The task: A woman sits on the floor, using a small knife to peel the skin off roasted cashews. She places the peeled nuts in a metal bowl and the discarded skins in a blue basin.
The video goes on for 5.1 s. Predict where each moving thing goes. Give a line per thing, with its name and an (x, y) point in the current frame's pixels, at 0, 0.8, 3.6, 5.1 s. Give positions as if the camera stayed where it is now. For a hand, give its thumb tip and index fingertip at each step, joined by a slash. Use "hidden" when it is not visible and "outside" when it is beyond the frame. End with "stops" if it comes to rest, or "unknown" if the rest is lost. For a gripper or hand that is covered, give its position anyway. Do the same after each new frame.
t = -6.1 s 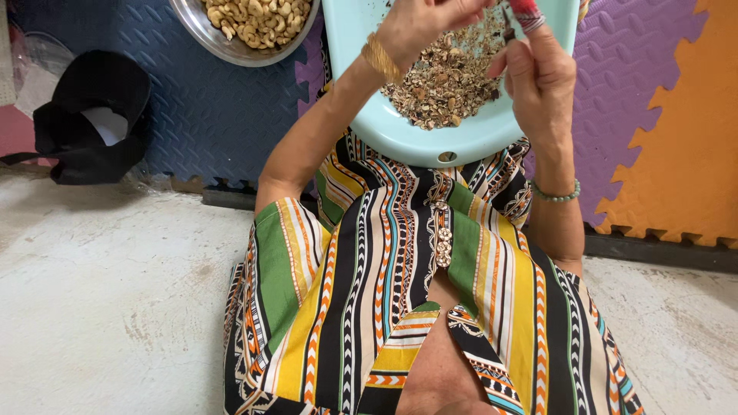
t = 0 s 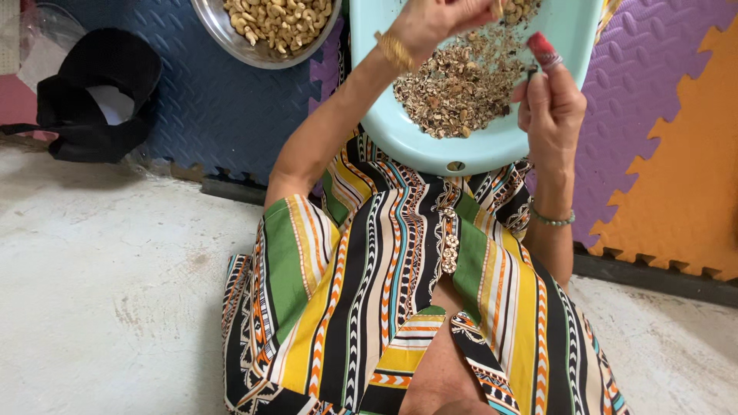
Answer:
small black-handled knife: (532, 73) (521, 74) (568, 100) (555, 84)
cashew nut: (497, 9) (520, 37) hidden hidden
left hand: (511, 5)/outside (518, 43)/(538, 12) outside/(337, 4) unknown
right hand: (536, 78)/(534, 57) (524, 78)/(516, 60) (561, 71)/(562, 49) (544, 68)/(539, 53)

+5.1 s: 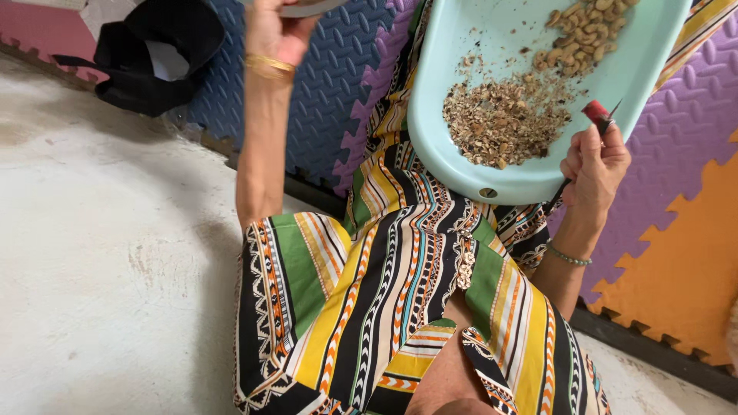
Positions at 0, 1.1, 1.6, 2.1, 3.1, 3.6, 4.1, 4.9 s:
small black-handled knife: (595, 136) (584, 143) (595, 138) (601, 124) (586, 120) (599, 128) (586, 117) (584, 119)
metal bowl of peeled cashews: hidden (450, 11) (468, 17) stops
right hand: (588, 119)/(586, 106) (581, 124)/(578, 106) (592, 131)/(588, 111) (600, 131)/(586, 122) (589, 128)/(592, 103) (605, 131)/(604, 111) (589, 128)/(604, 96) (588, 116)/(585, 101)

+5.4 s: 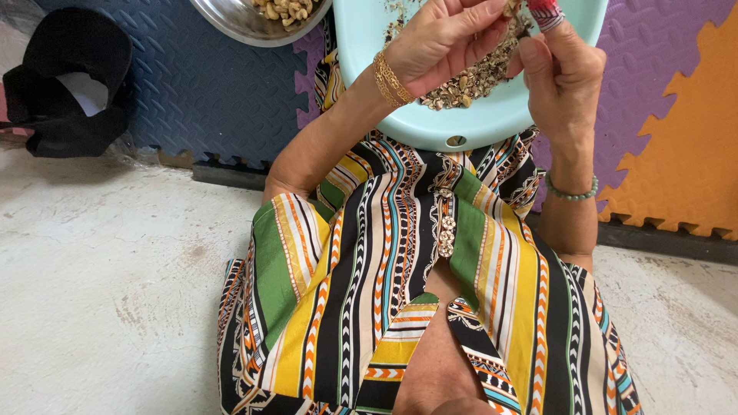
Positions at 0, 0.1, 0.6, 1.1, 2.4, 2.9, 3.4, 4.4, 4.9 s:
small black-handled knife: (525, 35) (525, 36) (524, 40) hidden (525, 33) (525, 35) (496, 37) (439, 40) (448, 39)
cashew nut: (512, 6) (512, 7) (514, 12) (507, 20) hidden hidden hidden hidden hidden
right hand: (529, 44)/(520, 13) (531, 41)/(521, 12) (524, 44)/(521, 7) (520, 36)/(517, 7) (532, 39)/(527, 18) (527, 44)/(519, 22) (470, 34)/outside (346, 11)/(351, 11) (357, 3)/outside

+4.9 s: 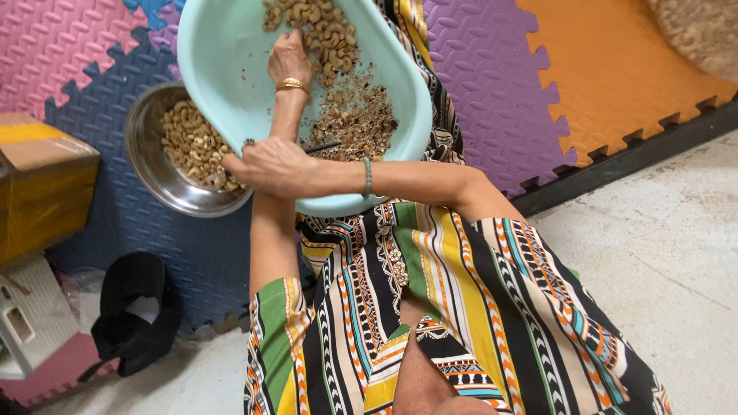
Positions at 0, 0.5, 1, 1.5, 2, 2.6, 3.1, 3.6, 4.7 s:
small black-handled knife: (311, 150) (312, 135) (313, 117) (323, 117) (330, 120) (333, 125) (332, 129) stops
cashew nut: hidden hidden (287, 115) (299, 115) (300, 123) (297, 122) (291, 122) (296, 121) (295, 132)
right hand: (240, 172)/(233, 169) (333, 109)/(305, 89) (322, 119)/(301, 101) (328, 116)/(309, 102) (334, 119)/(322, 107) (337, 126)/(320, 109) (336, 129)/(318, 109) (337, 131)/(318, 111) (338, 135)/(318, 117)

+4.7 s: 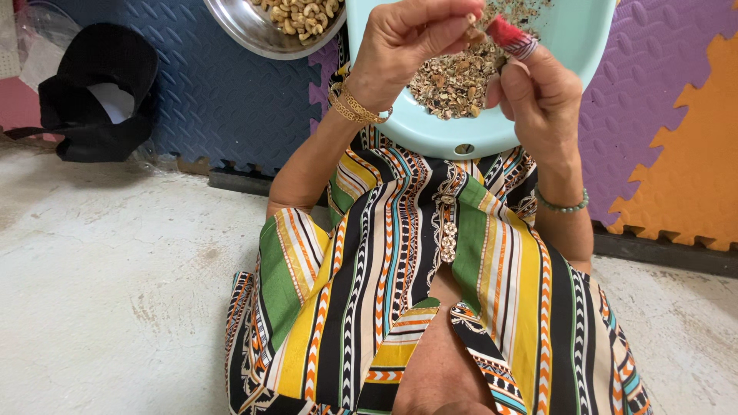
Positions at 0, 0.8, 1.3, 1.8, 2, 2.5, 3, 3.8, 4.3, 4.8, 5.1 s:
small black-handled knife: (504, 62) (500, 70) (492, 70) (485, 75) (483, 71) (489, 71) (478, 71) (481, 61) (496, 65) (492, 71) (491, 70)
cashew nut: (474, 31) (487, 32) (483, 47) (476, 53) (477, 44) (479, 48) (470, 47) (472, 45) (479, 32) (482, 35) (486, 40)
left hand: (462, 34)/(475, 11) (479, 37)/(492, 14) (478, 45)/(493, 24) (476, 50)/(489, 30) (474, 41)/(487, 17) (475, 45)/(486, 24) (468, 42)/(481, 22) (472, 42)/(486, 16) (469, 42)/(486, 20) (471, 44)/(484, 19) (477, 49)/(490, 20)
right hand: (508, 70)/(501, 29) (504, 75)/(506, 24) (502, 81)/(503, 34) (495, 81)/(504, 71) (495, 75)/(487, 79) (497, 81)/(495, 39) (486, 75)/(483, 47) (495, 68)/(483, 71) (496, 76)/(493, 38) (495, 78)/(507, 32) (493, 78)/(505, 34)

